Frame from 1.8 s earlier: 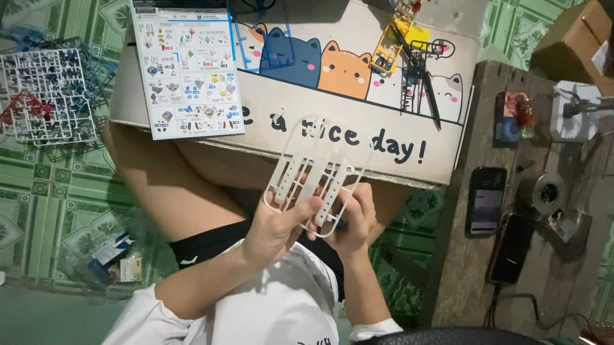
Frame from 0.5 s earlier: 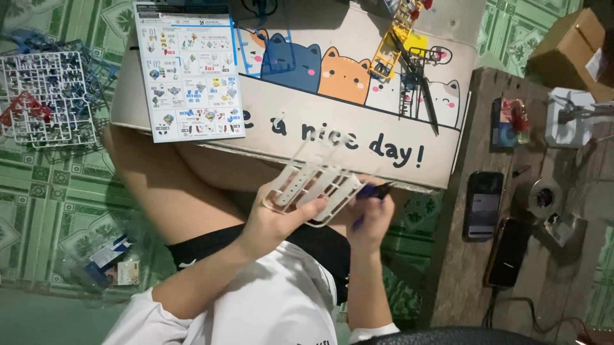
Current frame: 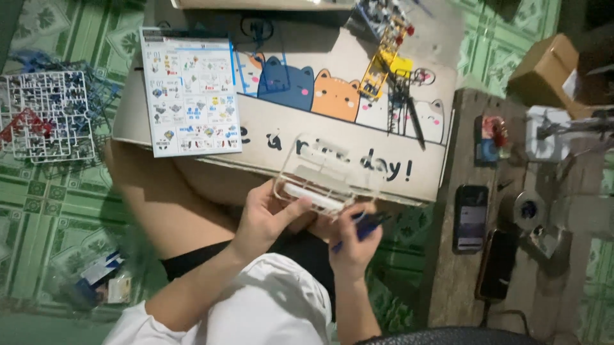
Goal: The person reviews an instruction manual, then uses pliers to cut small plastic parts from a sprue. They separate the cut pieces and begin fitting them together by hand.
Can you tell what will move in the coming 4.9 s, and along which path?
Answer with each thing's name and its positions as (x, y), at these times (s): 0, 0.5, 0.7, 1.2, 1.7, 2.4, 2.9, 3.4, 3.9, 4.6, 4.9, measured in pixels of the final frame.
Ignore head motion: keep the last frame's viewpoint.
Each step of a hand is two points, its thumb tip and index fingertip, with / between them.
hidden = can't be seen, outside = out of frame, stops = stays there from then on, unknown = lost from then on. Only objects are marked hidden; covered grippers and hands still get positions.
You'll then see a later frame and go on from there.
white plastic sprue frame: (326, 179) (340, 213) (342, 222) (339, 226) (339, 228) (338, 231) (343, 237) (350, 236) (344, 204) (321, 168) (322, 157)
blue-handled cutting pliers: (364, 226) (343, 232) (340, 234) (333, 230) (333, 232) (345, 227) (334, 217) (339, 206) (353, 181) (366, 179) (367, 171)
white perforated plastic strip: (323, 210) (313, 208) (314, 215) (311, 218) (311, 220) (310, 224) (315, 229) (323, 227) (322, 197) hidden hidden
smooth white plastic strip: (323, 179) (334, 198) (338, 208) (335, 213) (334, 215) (334, 220) (341, 226) (349, 222) (342, 194) (324, 164) (326, 153)
left hand: (315, 198)/(308, 197) (306, 207)/(316, 197) (307, 213)/(319, 203) (310, 213)/(317, 211) (308, 213)/(317, 213) (308, 218)/(318, 216) (312, 222)/(329, 215) (318, 220)/(338, 209) (319, 192)/(330, 186) (305, 161)/(307, 140) (302, 149)/(301, 126)
right hand: (344, 212)/(348, 215) (320, 233)/(320, 206) (327, 239)/(323, 203) (317, 221)/(321, 205) (313, 225)/(312, 208) (323, 224)/(326, 205) (322, 213)/(322, 197) (330, 210)/(325, 195) (366, 195)/(350, 173) (345, 174)/(351, 168) (350, 163)/(354, 157)

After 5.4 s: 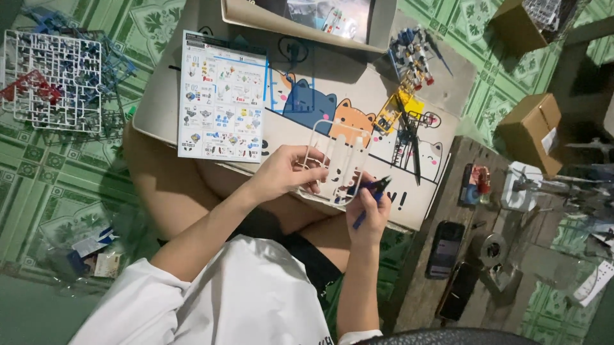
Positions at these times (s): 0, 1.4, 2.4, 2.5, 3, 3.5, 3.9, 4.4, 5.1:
white plastic sprue frame: (334, 164) (347, 205) (350, 209) (351, 211) (351, 214) (350, 213) (349, 213) (332, 202) (326, 184)
blue-handled cutting pliers: (372, 194) (352, 219) (352, 213) (354, 213) (358, 215) (354, 215) (353, 214) (378, 210) (374, 220)
smooth white plastic strip: (337, 159) (349, 199) (349, 203) (349, 205) (349, 206) (349, 206) (352, 206) (339, 204) (330, 195)
left hand: (323, 174)/(325, 165) (333, 221)/(331, 213) (332, 225)/(333, 217) (333, 226)/(334, 218) (334, 228)/(333, 219) (332, 227)/(332, 217) (336, 222)/(336, 213) (321, 195)/(331, 176) (330, 207)/(327, 197)
right hand: (365, 188)/(364, 173) (332, 214)/(341, 202) (332, 210)/(340, 186) (336, 203)/(343, 180) (334, 204)/(346, 187) (337, 203)/(347, 190) (333, 197)/(340, 194) (361, 211)/(358, 202) (362, 221)/(351, 207)

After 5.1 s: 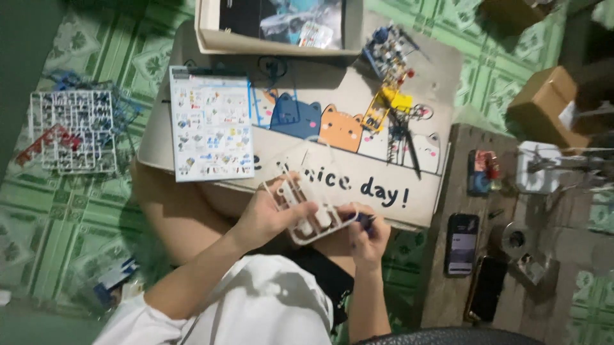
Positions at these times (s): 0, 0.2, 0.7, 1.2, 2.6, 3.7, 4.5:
white plastic sprue frame: (310, 192) (314, 207) (321, 210) (321, 209) (322, 212) (323, 220) (324, 221)
blue-handled cutting pliers: (365, 221) (348, 236) (345, 239) (342, 237) (340, 238) (344, 228) (344, 228)
smooth white plastic strip: (315, 202) (319, 218) (323, 221) (323, 222) (322, 225) (324, 233) (324, 232)
left hand: (311, 213)/(309, 203) (313, 223)/(309, 212) (315, 224)/(316, 210) (316, 223)/(317, 208) (317, 226)/(320, 212) (323, 224)/(320, 231) (322, 221)/(320, 229)
right hand: (352, 224)/(341, 212) (335, 242)/(326, 218) (329, 244)/(322, 216) (323, 240)/(324, 212) (324, 236)/(328, 211) (326, 223)/(324, 198) (325, 223)/(323, 200)

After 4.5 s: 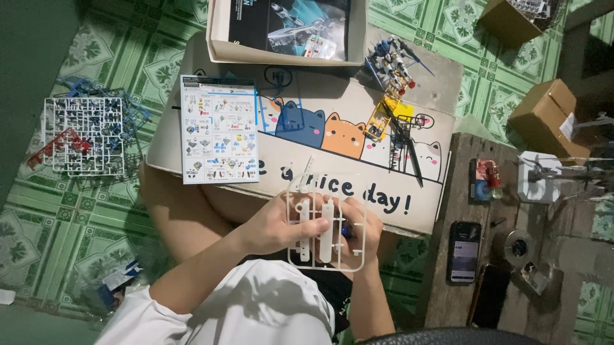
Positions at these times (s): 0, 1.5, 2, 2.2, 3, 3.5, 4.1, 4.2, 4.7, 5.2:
white plastic sprue frame: (326, 221) (315, 242) (314, 227) (316, 195) (330, 178) (346, 225) (362, 252) stops
blue-handled cutting pliers: (345, 229) (351, 235) (348, 218) (354, 201) (362, 190) (385, 213) (363, 230) stops
smooth white plastic strip: (326, 231) (306, 248) (307, 230) (315, 196) (328, 152) (336, 145) stops
left hand: (324, 222)/(322, 229) (318, 240)/(293, 253) (317, 227)/(295, 236) (315, 192)/(311, 203) (324, 170)/(322, 152) (328, 200)/(343, 177) (340, 227)/(355, 203) (341, 226)/(353, 203) (341, 228)/(353, 205) (341, 231)/(352, 208)
right hand: (326, 224)/(324, 202) (336, 236)/(326, 220) (335, 224)/(327, 208) (355, 193)/(342, 190) (348, 186)/(348, 183) (370, 202)/(367, 189) (347, 217)/(348, 200) (349, 214)/(351, 194) (351, 209)/(355, 188) (349, 209)/(353, 191)

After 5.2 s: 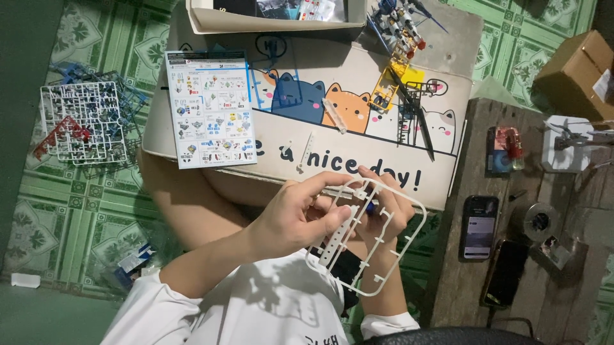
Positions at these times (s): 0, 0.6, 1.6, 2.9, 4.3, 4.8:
white plastic sprue frame: (366, 237) (337, 232) (320, 230) (295, 244) (312, 143) (327, 148)
blue-handled cutting pliers: (369, 207) (366, 209) (372, 218) (362, 228) (367, 136) (380, 166)
left hand: (341, 213)/(354, 187) (330, 209)/(349, 195) (328, 206)/(349, 194) (329, 235)/(331, 220) (341, 125)/(340, 116) (307, 128)/(316, 116)
right hand: (352, 188)/(356, 168) (350, 203)/(346, 178) (351, 212)/(345, 183) (349, 231)/(331, 214) (361, 147)/(359, 134) (365, 164)/(360, 156)

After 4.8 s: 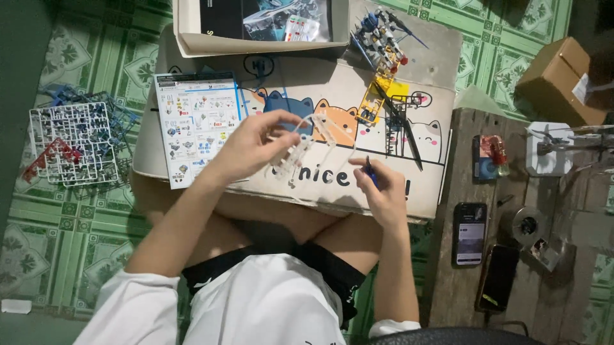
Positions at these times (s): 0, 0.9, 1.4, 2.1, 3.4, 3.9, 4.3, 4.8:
white plastic sprue frame: (317, 158) (345, 217) (350, 217) (313, 207) (299, 146) (306, 151) (332, 169) (346, 194)
blue-handled cutting pliers: (370, 173) (345, 210) (350, 209) (325, 192) (315, 155) (363, 175) (369, 194) (343, 226)
left hand: (297, 140)/(305, 128) (315, 195)/(320, 179) (323, 194)/(325, 180) (291, 181)/(294, 169) (282, 133)/(282, 127) (300, 151)/(286, 141) (314, 188)/(313, 175) (312, 204)/(318, 190)
right hand: (356, 172)/(351, 165) (332, 193)/(329, 173) (334, 193)/(338, 174) (311, 193)/(319, 168) (312, 160)/(315, 150) (353, 167)/(343, 161) (384, 190)/(355, 178) (324, 234)/(320, 196)

